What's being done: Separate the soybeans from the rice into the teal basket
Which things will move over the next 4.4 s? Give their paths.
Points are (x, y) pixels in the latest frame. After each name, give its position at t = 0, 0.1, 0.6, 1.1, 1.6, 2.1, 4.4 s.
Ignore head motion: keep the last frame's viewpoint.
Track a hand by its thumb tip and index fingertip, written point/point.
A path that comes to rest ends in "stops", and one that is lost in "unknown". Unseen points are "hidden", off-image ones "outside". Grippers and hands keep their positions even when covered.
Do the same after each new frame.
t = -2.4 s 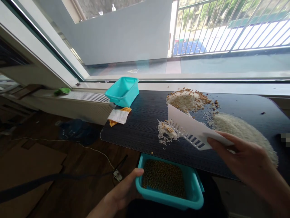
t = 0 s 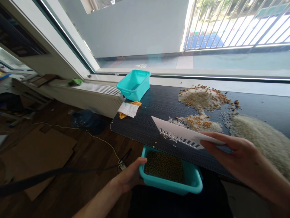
teal basket with soybeans: (170, 171) (170, 171) (162, 166) (161, 165) (162, 167) (168, 171) (172, 174)
white slotted plastic scraper: (185, 134) (187, 133) (189, 139) (177, 140) (190, 144) (196, 154) hidden
left hand: (146, 158)/(155, 162) (146, 158)/(154, 162) (141, 155)/(150, 160) (139, 155)/(148, 159) (139, 157)/(148, 161) (144, 160)/(152, 164) (149, 159)/(157, 164)
right hand: (204, 141)/(197, 137) (206, 140)/(198, 137) (209, 146)/(203, 144) (194, 149)/(188, 145) (211, 154)/(202, 150) (218, 164)/(208, 160) unknown

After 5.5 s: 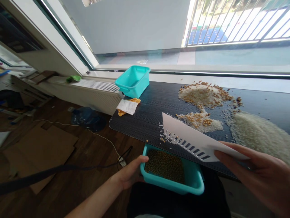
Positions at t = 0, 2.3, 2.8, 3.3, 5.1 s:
teal basket with soybeans: (171, 170) (179, 177) (178, 176) (178, 177) (184, 181)
white slotted plastic scraper: (198, 140) (204, 138) (212, 147) (211, 152) (241, 136)
small pile of mixed rice and soybeans: (191, 125) (191, 125) (191, 125) (191, 125) (183, 127)
left hand: (147, 156)/(156, 160) (154, 161)/(161, 166) (153, 160)/(160, 164) (154, 160)/(161, 166) (157, 162)/(165, 166)
right hand: (218, 153)/(210, 148) (230, 153)/(221, 146) (235, 162)/(227, 151) (237, 166)/(228, 156) (268, 153)/(257, 144)

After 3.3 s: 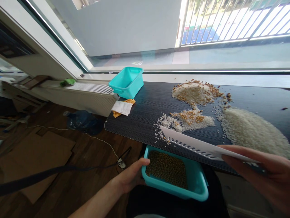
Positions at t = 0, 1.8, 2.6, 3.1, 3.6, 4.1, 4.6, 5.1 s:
teal basket with soybeans: (174, 173) (179, 177) (195, 186) (196, 187) (195, 187) (193, 186) (191, 185) (191, 184)
white slotted plastic scraper: (202, 147) (228, 130) (214, 140) (222, 142) (218, 144) (214, 146) (214, 148) (219, 153)
small pile of mixed rice and soybeans: (183, 122) (176, 124) (187, 124) (185, 124) stops
left hand: (149, 159)/(157, 164) (153, 161)/(161, 164) (164, 166)/(173, 170) (165, 166)/(173, 171) (165, 166)/(173, 170) (164, 165)/(172, 169) (163, 164)/(171, 168) (162, 164)/(171, 168)
right hand: (225, 158)/(217, 150) (252, 144)/(243, 137) (242, 146)/(227, 142) (249, 148)/(237, 144) unknown

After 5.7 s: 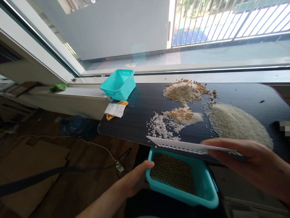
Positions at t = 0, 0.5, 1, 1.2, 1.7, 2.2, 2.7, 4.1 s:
teal basket with soybeans: (181, 177) (174, 174) (183, 179) (184, 178) (193, 183) (194, 184) (195, 184) (191, 185)
white slotted plastic scraper: (188, 147) (196, 127) (201, 112) (199, 118) (203, 134) (211, 151) (187, 140) (208, 147)
small pile of mixed rice and soybeans: (174, 122) (172, 123) (171, 124) (175, 124) (177, 127) (178, 128) (177, 127) (175, 128)
left hand: (153, 162)/(162, 165) (147, 160)/(157, 162) (153, 162)/(164, 165) (155, 162)/(164, 166) (162, 163)/(172, 170) (162, 165)/(173, 172) (162, 166)/(173, 171) (161, 165)/(171, 169)

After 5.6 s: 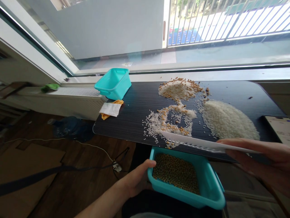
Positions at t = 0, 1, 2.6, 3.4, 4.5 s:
white slotted plastic scraper: (204, 144) (209, 149) hidden (192, 130) (196, 133)
right hand: (226, 152)/(216, 146) (234, 155)/(222, 147) unknown

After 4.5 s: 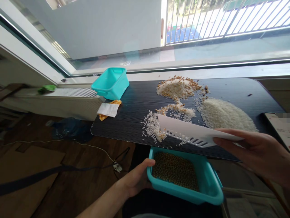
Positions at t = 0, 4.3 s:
teal basket with soybeans: (184, 176) (170, 171)
left hand: (155, 160)/(165, 165) (143, 162)/(154, 158)

